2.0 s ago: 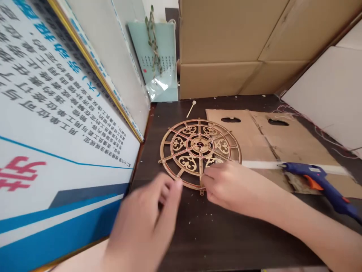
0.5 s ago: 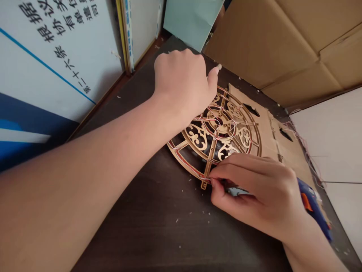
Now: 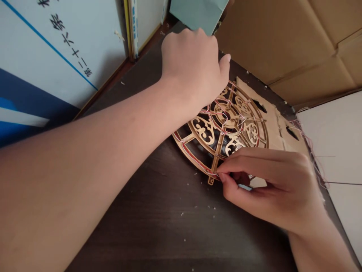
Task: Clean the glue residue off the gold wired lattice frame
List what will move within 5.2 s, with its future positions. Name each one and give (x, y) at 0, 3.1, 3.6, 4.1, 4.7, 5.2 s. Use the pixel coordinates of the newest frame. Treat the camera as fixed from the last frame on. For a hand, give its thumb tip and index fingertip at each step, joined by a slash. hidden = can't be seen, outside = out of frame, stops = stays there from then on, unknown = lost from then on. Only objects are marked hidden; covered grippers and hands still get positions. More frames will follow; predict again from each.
right hand: (229, 170)/(222, 183) (226, 184)/(223, 189) (225, 182)/(221, 184) (224, 183)/(220, 185) (224, 185)/(218, 187) (224, 180)/(220, 189)

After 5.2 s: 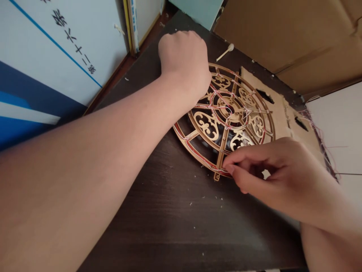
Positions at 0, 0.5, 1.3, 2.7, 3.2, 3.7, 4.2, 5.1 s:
right hand: (229, 171)/(225, 180) (230, 173)/(228, 180) (235, 171)/(232, 178) (244, 180)/(238, 190) (244, 165)/(234, 171) (237, 170)/(229, 178) (240, 170)/(234, 177) (233, 165)/(220, 171)

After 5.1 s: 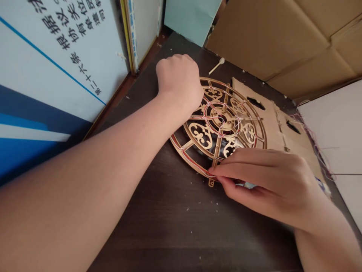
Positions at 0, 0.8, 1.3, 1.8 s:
left hand: (197, 79)/(193, 70) (196, 80)/(194, 72) (195, 88)/(197, 71) (193, 81)/(191, 71)
right hand: (225, 172)/(214, 177) (225, 172)/(214, 179) (222, 174)/(216, 180) (222, 178)/(218, 186)

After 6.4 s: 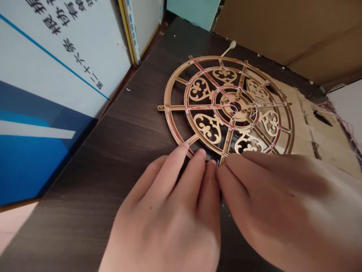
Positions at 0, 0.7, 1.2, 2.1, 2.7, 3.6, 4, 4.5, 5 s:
round gold wired lattice frame: (235, 107) (231, 106) (231, 105) (234, 103) (231, 103) (237, 98) (237, 99) (236, 100) (234, 102)
left hand: (204, 190)/(211, 169) (195, 188)/(209, 164) (196, 195)/(211, 165) (194, 198)/(210, 168) (192, 194)/(206, 164) (199, 186)/(210, 165) (205, 179)/(215, 170) (198, 182)/(210, 168) (195, 182)/(207, 168)

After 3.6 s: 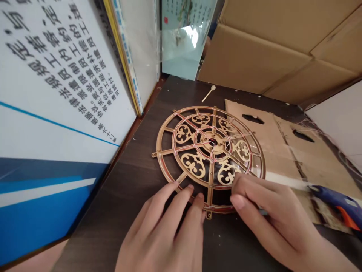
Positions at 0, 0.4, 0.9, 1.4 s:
left hand: (190, 218)/(199, 196) (194, 211)/(202, 202) (191, 213)/(200, 200) (189, 213)/(198, 199)
right hand: (231, 194)/(244, 218) (229, 198)/(219, 207) (232, 204)/(221, 215) (226, 207)/(218, 214)

